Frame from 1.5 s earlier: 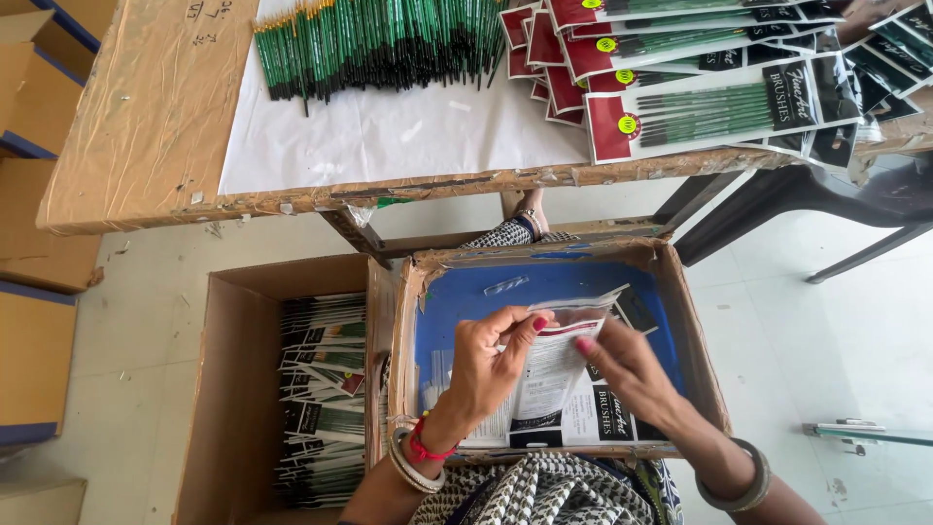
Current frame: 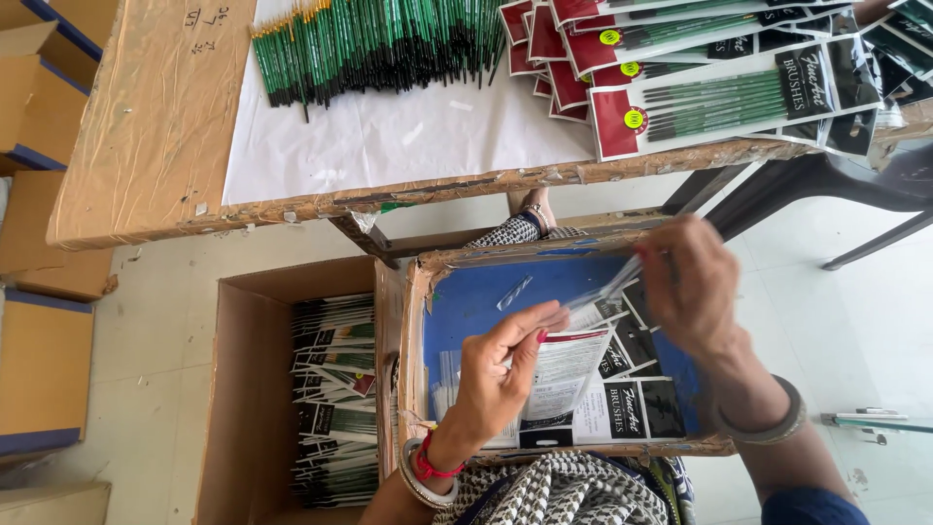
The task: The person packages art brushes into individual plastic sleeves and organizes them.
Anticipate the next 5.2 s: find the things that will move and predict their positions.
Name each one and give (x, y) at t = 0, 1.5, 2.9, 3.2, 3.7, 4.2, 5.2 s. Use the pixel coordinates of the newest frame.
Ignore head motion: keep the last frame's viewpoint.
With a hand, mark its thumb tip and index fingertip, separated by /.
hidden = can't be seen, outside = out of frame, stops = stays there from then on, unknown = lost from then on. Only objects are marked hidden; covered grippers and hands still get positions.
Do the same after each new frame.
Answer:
brush pack in clear sleeve with red and black card: (561, 372) (557, 372) (719, 66) stops
brush pack in clear sleeve with red and black card: (586, 411) (586, 411) (538, 382) (560, 369) (578, 371) (581, 381) (579, 380)
left hand: (546, 334)/(558, 306) (527, 350)/(524, 333) (510, 368)/(519, 362) (549, 347)/(534, 302) (561, 315)/(574, 302) (585, 345)/(596, 316) (531, 347)/(544, 343)
right hand: (646, 244)/(651, 247) (592, 345)/(600, 339) (550, 400)/(545, 378) (557, 391)/(551, 370) (603, 321)/(607, 297) (636, 306)/(627, 295) (620, 331)/(619, 339)

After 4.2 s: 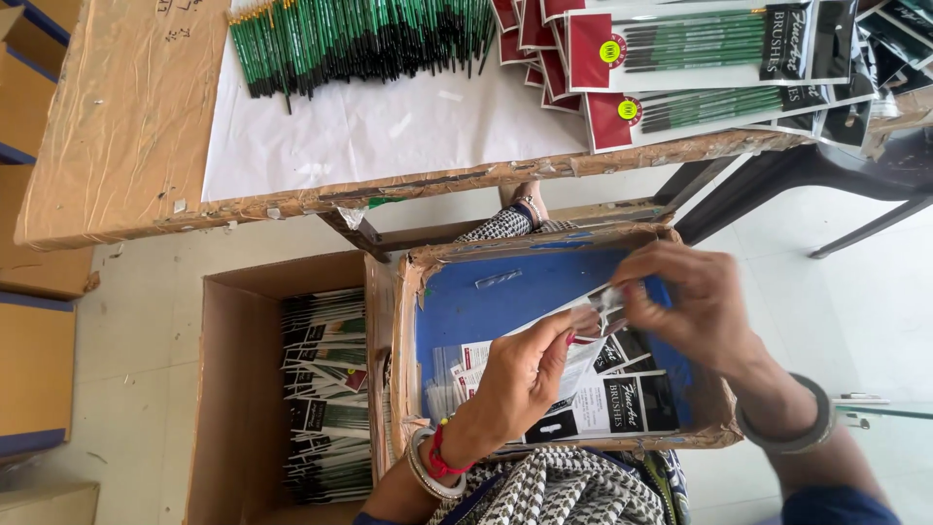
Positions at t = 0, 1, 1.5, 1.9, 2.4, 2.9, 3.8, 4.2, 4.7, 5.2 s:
brush pack in clear sleeve with red and black card: (571, 372) (570, 369) (561, 361) (697, 320) (699, 117) stops
brush pack in clear sleeve with red and black card: (595, 407) (595, 407) (595, 407) (595, 407) (575, 394) (581, 341) (566, 394) (559, 361) (556, 380) (568, 369)
left hand: (576, 334)/(586, 304) (521, 337)/(534, 333) (533, 336)/(527, 324) (494, 325)/(501, 319) (501, 402)/(495, 385) (530, 328)/(500, 285) (560, 343)/(574, 317) (525, 323)/(535, 300) (504, 358)/(518, 352) (519, 343)/(518, 335)
right hand: (626, 293)/(617, 282) (611, 319)/(610, 327) (611, 320)/(604, 323) (670, 322)/(645, 274) (543, 271)/(537, 237) (547, 383)/(538, 371) (660, 283)/(652, 273) (595, 324)/(590, 294) (598, 339)/(597, 348) (611, 332)/(601, 299)

